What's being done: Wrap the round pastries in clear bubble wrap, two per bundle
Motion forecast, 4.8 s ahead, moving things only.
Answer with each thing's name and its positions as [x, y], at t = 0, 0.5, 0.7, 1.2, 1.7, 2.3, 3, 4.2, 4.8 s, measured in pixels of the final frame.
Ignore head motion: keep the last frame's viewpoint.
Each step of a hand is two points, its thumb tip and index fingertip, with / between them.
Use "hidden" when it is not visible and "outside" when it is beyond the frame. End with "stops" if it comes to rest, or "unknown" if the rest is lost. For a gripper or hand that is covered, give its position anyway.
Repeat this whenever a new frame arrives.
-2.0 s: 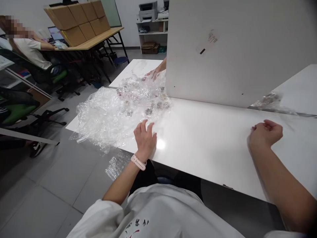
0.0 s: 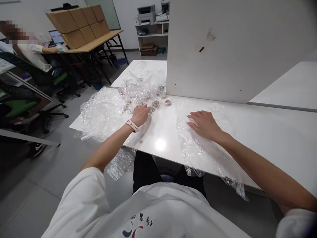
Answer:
clear bubble wrap sheet: [208, 138] [208, 138] [208, 138] [208, 138] [208, 138] [208, 138] [201, 132] [195, 147] [190, 155]
dark round pastry: [151, 110] [151, 110] [149, 110] [173, 119] [210, 133] [200, 152] [200, 152] [193, 152] [189, 157]
purple round pastry: [156, 104] [156, 104] [162, 106] [183, 113] [215, 124] [205, 142] hidden hidden hidden
left hand: [148, 117]/[150, 113] [123, 77]/[120, 79] [129, 83]/[126, 85] [139, 95]/[132, 84] [170, 147]/[174, 136] [183, 162]/[184, 162] [183, 127]/[181, 125] [183, 155]/[193, 147] [182, 154]/[182, 150]
right hand: [189, 122]/[186, 118] [153, 109]/[156, 99] [144, 117]/[145, 106] [150, 132]/[142, 129] [203, 127]/[206, 111] [222, 185]/[219, 157] [219, 138]/[222, 133] [201, 149]/[203, 148] [206, 161]/[197, 157]

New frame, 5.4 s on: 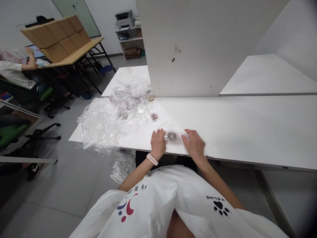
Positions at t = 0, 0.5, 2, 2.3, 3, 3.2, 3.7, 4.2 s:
clear bubble wrap sheet: hidden hidden [133, 98] [133, 98] [156, 106] [181, 125] [188, 122] [188, 122]
left hand: [162, 140]/[165, 132] [168, 135]/[164, 125] [126, 111]/[127, 108] [130, 107]/[130, 103] [186, 128]/[188, 134] [175, 140]/[178, 138] [145, 121]/[145, 121] [151, 111]/[153, 107]
right hand: [184, 136]/[183, 133] [189, 139]/[189, 135] unknown

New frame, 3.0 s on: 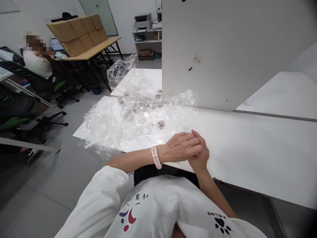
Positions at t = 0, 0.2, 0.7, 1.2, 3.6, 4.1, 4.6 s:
clear bubble wrap sheet: [168, 119] [192, 140] [201, 140] [201, 140] [186, 139] [188, 138] [207, 145]
golden round pastry: [160, 104] [160, 104] [160, 104] [160, 104] hidden hidden [187, 155]
left hand: [198, 147]/[199, 153] [183, 157]/[187, 155] [152, 128]/[152, 127] [159, 117]/[161, 113] unknown

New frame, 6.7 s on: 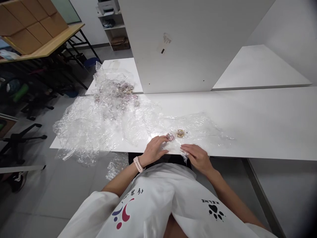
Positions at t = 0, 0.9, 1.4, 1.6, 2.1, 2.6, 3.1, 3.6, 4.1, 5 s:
clear bubble wrap sheet: [194, 133] [186, 127] [182, 132] [180, 131] [178, 133] [176, 132] [179, 134] [243, 102] [243, 94] [243, 94]
clear bubble wrap sheet: hidden hidden hidden hidden hidden hidden [142, 123] [142, 123] [143, 122] [189, 133]
pink round pastry: [170, 137] [169, 124] [168, 127] [167, 129] [168, 127] [166, 123] [178, 129] [249, 95] [244, 89] [244, 89]
golden round pastry: [180, 134] [178, 129] [174, 130] [175, 130] [173, 129] [171, 129] [178, 139] [239, 106] [242, 96] [242, 96]
left hand: [168, 150]/[169, 142] [170, 126]/[169, 121] [167, 137]/[173, 127] [162, 132]/[164, 122] [168, 127]/[172, 126] [167, 125]/[171, 125] [172, 126]/[176, 132] [154, 138]/[155, 133] [148, 138]/[150, 140] [161, 140]/[157, 130]
right hand: [186, 151]/[180, 149] [180, 134]/[179, 126] [177, 129]/[177, 127] [179, 137]/[177, 128] [175, 135]/[176, 130] [173, 135]/[173, 131] [184, 139]/[177, 131] [238, 96]/[220, 96] [243, 99]/[256, 95] [217, 124]/[224, 114]

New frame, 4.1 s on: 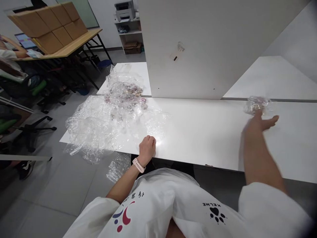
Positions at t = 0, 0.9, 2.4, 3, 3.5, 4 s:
clear bubble wrap sheet: [150, 126] [196, 141] [182, 140] stops
left hand: [153, 141]/[155, 144] [166, 145]/[163, 135] [158, 119]/[156, 109] [156, 131]/[163, 117] [155, 119]/[156, 117] [171, 120]/[176, 110]
right hand: [256, 111]/[271, 108] [226, 134]/[234, 125] [187, 135]/[186, 129] stops

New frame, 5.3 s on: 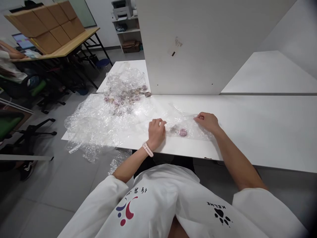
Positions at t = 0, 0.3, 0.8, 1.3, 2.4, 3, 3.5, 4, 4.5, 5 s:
clear bubble wrap sheet: [184, 127] [183, 124] [182, 126] [180, 129] [177, 129] [179, 136] [208, 108] [233, 86] stops
clear bubble wrap sheet: hidden hidden hidden hidden hidden hidden hidden [141, 110] [140, 119] [163, 130]
purple round pastry: [183, 132] [183, 132] [182, 131] [181, 129] [177, 130] [180, 135] [210, 107] [233, 85] stops
dark round pastry: [173, 130] [176, 126] [176, 128] [176, 129] [174, 123] hidden hidden hidden hidden hidden
left hand: [164, 127]/[167, 124] [178, 135]/[183, 125] [174, 127]/[174, 123] [171, 130]/[175, 126] [172, 124]/[172, 113] [177, 131]/[177, 131] [167, 141]/[168, 134] [167, 141]/[168, 134] [149, 120]/[154, 121] [167, 136]/[167, 128]
right hand: [194, 115]/[198, 119] [194, 122]/[192, 116] [187, 128]/[183, 127] [185, 126]/[184, 125] [184, 135]/[184, 135] [185, 135]/[180, 130] unknown

